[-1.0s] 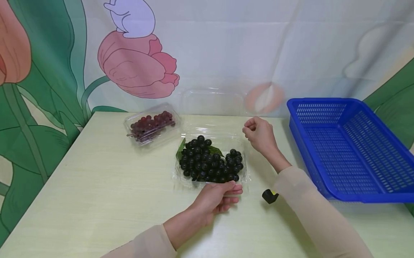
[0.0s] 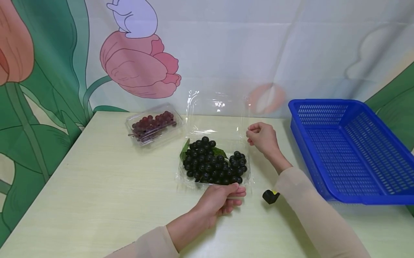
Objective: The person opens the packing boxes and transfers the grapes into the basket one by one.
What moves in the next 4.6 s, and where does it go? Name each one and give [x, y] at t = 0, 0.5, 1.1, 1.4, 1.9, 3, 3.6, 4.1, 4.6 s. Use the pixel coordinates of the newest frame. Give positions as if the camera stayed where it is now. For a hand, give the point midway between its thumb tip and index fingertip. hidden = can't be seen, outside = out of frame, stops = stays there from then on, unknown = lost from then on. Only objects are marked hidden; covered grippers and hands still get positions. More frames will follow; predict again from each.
clear plastic clamshell box: [216, 144] [216, 147] [216, 149] [216, 150] [216, 151] [216, 154] stops
left hand: [234, 180] [234, 180] [234, 180] [234, 180] [234, 180] [221, 183] [203, 181] [185, 179] [173, 171]

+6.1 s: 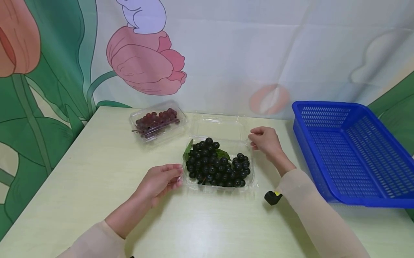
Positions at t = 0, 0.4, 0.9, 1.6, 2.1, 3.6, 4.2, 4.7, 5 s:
right hand: [241, 133] [240, 132] [230, 132] [213, 133] [201, 137] [201, 139] [201, 141] [199, 143] [193, 140]

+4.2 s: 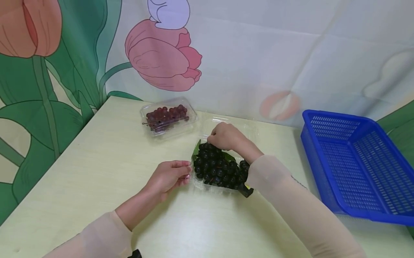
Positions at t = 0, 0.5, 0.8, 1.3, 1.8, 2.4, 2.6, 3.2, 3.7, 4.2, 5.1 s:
bunch of black grapes with green leaves: [219, 166] [220, 168] [220, 168] [221, 169] [222, 168] [224, 168] [224, 167] [227, 166] [228, 166] [231, 163] [234, 156]
right hand: [211, 140] [208, 142] [203, 139] [205, 139] [206, 134] [208, 145] [209, 145] [212, 141] [215, 141] [218, 139] [224, 132]

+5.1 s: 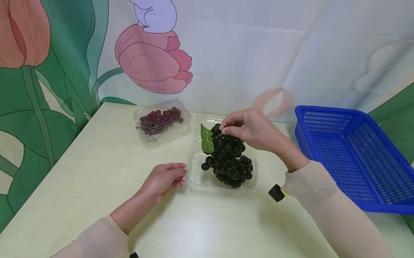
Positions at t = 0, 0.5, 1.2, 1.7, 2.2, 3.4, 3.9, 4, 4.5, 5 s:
bunch of black grapes with green leaves: [228, 156] [228, 153] [230, 147] [231, 141] [233, 138] [241, 131] [247, 126] [251, 126] [267, 119] [288, 113]
right hand: [216, 132] [218, 129] [221, 122] [225, 116] [228, 109] [239, 96] [248, 90] [251, 88] [269, 81] [293, 72]

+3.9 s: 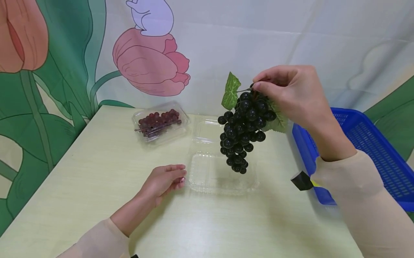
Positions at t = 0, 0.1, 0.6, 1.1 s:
bunch of black grapes with green leaves: [245, 127] [248, 126] [264, 119] [284, 113]
right hand: [245, 91] [247, 89] [265, 82] [288, 73]

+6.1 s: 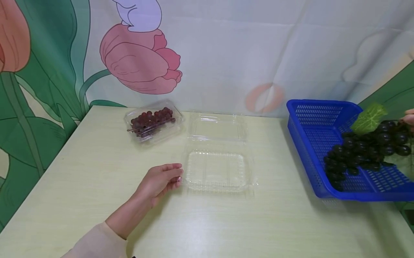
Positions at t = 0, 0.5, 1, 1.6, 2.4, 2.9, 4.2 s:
bunch of black grapes with green leaves: hidden hidden hidden [342, 141] [332, 137] [327, 140] [323, 139]

